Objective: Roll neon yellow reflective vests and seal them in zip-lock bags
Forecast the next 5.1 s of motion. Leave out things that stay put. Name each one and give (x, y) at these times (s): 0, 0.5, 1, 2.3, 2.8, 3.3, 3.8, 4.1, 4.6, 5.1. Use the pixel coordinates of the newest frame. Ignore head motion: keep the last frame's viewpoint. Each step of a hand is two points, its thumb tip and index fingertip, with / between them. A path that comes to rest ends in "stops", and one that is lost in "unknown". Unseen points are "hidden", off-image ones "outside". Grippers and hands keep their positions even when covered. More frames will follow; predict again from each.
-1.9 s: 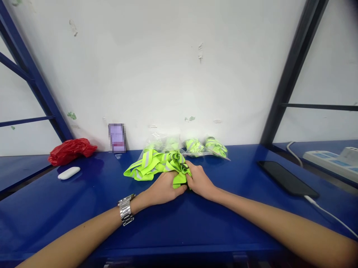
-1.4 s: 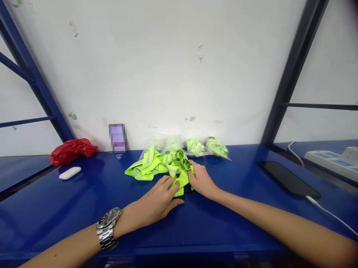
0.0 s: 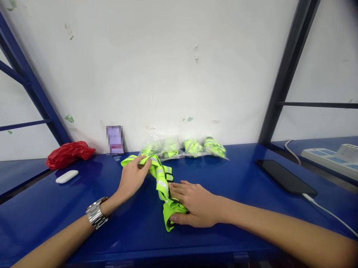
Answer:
neon yellow reflective vest: (161, 183) (176, 166) (176, 168) (163, 171) (163, 172) (162, 172) (163, 171) stops
left hand: (152, 160)/(149, 157) (180, 141)/(182, 137) (182, 159)/(184, 151) (170, 200)/(170, 187) (167, 191)/(169, 193) (167, 183)/(163, 185) (168, 180)/(166, 185) (166, 183)/(170, 178) (170, 197)/(171, 181) (170, 193)/(168, 180)
right hand: (172, 221)/(167, 197) (171, 200)/(173, 187) (171, 199)/(174, 187) (180, 195)/(175, 188) (171, 192)/(177, 193) (172, 186)/(175, 181) (173, 179)/(177, 182) (173, 178)/(176, 176) (175, 198)/(177, 183) (176, 187)/(177, 181)

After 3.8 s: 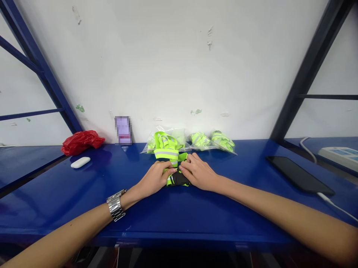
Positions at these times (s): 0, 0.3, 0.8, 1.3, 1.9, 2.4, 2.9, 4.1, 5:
neon yellow reflective vest: (171, 160) (172, 159) (172, 161) (172, 159) (171, 164) (173, 175) (173, 172) (168, 164) (178, 176)
left hand: (176, 169)/(174, 174) (174, 172)/(178, 168) (178, 185)/(179, 171) (178, 182)/(176, 170) (171, 177)/(172, 172) (175, 176)/(168, 181) (170, 173)/(163, 176) (166, 180)/(176, 169) (173, 183)/(179, 172)
right hand: (181, 169)/(184, 172) (181, 167)/(184, 167) (183, 187)/(185, 173) (183, 177)/(184, 171) (182, 176)/(187, 175) (181, 173)/(183, 168) (180, 183)/(177, 170) (180, 178)/(177, 167) (182, 187)/(184, 184)

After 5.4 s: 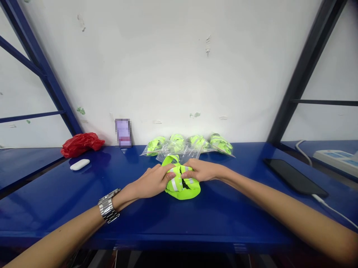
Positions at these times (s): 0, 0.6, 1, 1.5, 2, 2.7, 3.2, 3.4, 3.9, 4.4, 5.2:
neon yellow reflective vest: (181, 180) (178, 179) (176, 179) (176, 174) (175, 174) (175, 178) (174, 184) (173, 185) (176, 186) (178, 182) (185, 169)
left hand: (175, 173)/(176, 173) (173, 167)/(169, 171) (171, 168)/(172, 166) (174, 188)/(177, 168) (171, 181)/(174, 172) (171, 188)/(178, 171) (178, 178)/(175, 179) (172, 176)/(171, 174) (171, 188)/(180, 168) (171, 196)/(180, 169) (179, 179)/(187, 155)
right hand: (180, 178)/(193, 176) (182, 169)/(180, 163) (179, 201)/(178, 171) (181, 179)/(178, 169) (179, 188)/(175, 170) (180, 184)/(179, 178) (182, 173)/(186, 174) (181, 173)/(178, 171) (177, 187)/(175, 172) (177, 182)/(181, 175) (193, 189)/(181, 152)

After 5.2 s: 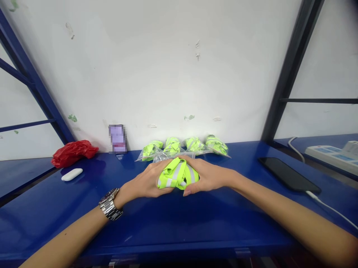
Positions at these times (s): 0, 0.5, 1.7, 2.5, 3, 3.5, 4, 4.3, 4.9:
neon yellow reflective vest: (178, 175) (178, 180) (181, 183) (182, 188) (182, 181) (197, 156) (197, 159) stops
clear zip-lock bag: (172, 158) (172, 158) (172, 158) (172, 158) (172, 158) (171, 174) (160, 182) (157, 183) (154, 177)
left hand: (173, 186)/(180, 161) (177, 195)/(181, 163) (178, 187)/(188, 181) (176, 192)/(184, 180) (181, 205)/(184, 172) (181, 191)/(180, 172) (183, 193)/(181, 154) (182, 187)/(176, 150) (182, 185)/(177, 146)
right hand: (186, 196)/(174, 158) (183, 190)/(182, 172) (187, 197)/(175, 170) (184, 194)/(178, 177) (187, 187)/(182, 172) (199, 159)/(196, 149) (196, 160)/(195, 153) (197, 162)/(196, 153) (197, 164)/(193, 155)

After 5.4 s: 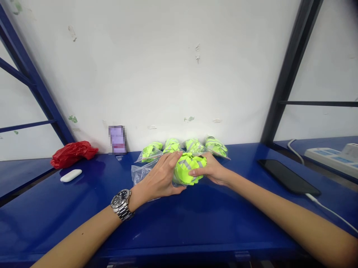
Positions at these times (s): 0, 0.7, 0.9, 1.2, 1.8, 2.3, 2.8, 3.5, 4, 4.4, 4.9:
neon yellow reflective vest: (189, 169) (188, 171) (188, 171) (186, 171) (184, 172) (182, 171) (178, 173) (166, 169) (171, 165) (180, 166) (179, 168)
clear zip-lock bag: (156, 179) (162, 175) (163, 176) (160, 174) (160, 174) (163, 174) (162, 173) (169, 172) (172, 161) (179, 162) (178, 164)
left hand: (183, 186)/(182, 154) (184, 187)/(184, 154) (185, 187)/(183, 152) (180, 187)/(181, 155) (178, 185)/(186, 160) (179, 182)/(184, 158) (178, 183)/(186, 155) (189, 181)/(192, 153) (187, 164)/(170, 128) (166, 148)/(166, 149) (164, 148)/(163, 150)
right hand: (191, 175)/(185, 157) (186, 181)/(183, 168) (186, 178)/(184, 163) (186, 178)/(184, 166) (181, 181)/(186, 171) (181, 183)/(184, 161) (184, 179)/(190, 183) (185, 175)/(187, 178) (186, 166)/(184, 160) (194, 144)/(192, 145) (195, 153)/(193, 152)

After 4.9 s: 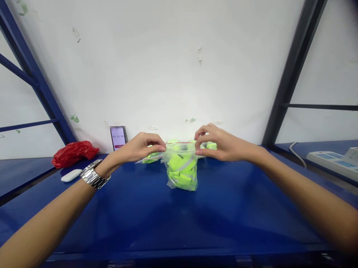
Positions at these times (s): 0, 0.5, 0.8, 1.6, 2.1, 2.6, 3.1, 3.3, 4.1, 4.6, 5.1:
left hand: (167, 150)/(166, 152) (165, 151)/(164, 152) (165, 147)/(164, 147) (165, 149)/(164, 138) (170, 153)/(171, 148) (169, 152)/(167, 154) (172, 153)/(172, 155) (173, 153)/(172, 155) (178, 155)/(176, 157) (180, 156)/(179, 157) (176, 157)/(171, 158)
right hand: (198, 156)/(196, 154) (200, 151)/(201, 152) (200, 147)/(199, 149) (202, 147)/(206, 142) (199, 151)/(197, 149) (198, 149)/(200, 152) (195, 152)/(195, 154) (194, 151)/(195, 153) (188, 154)/(189, 156) (188, 154)/(189, 157) (191, 154)/(192, 156)

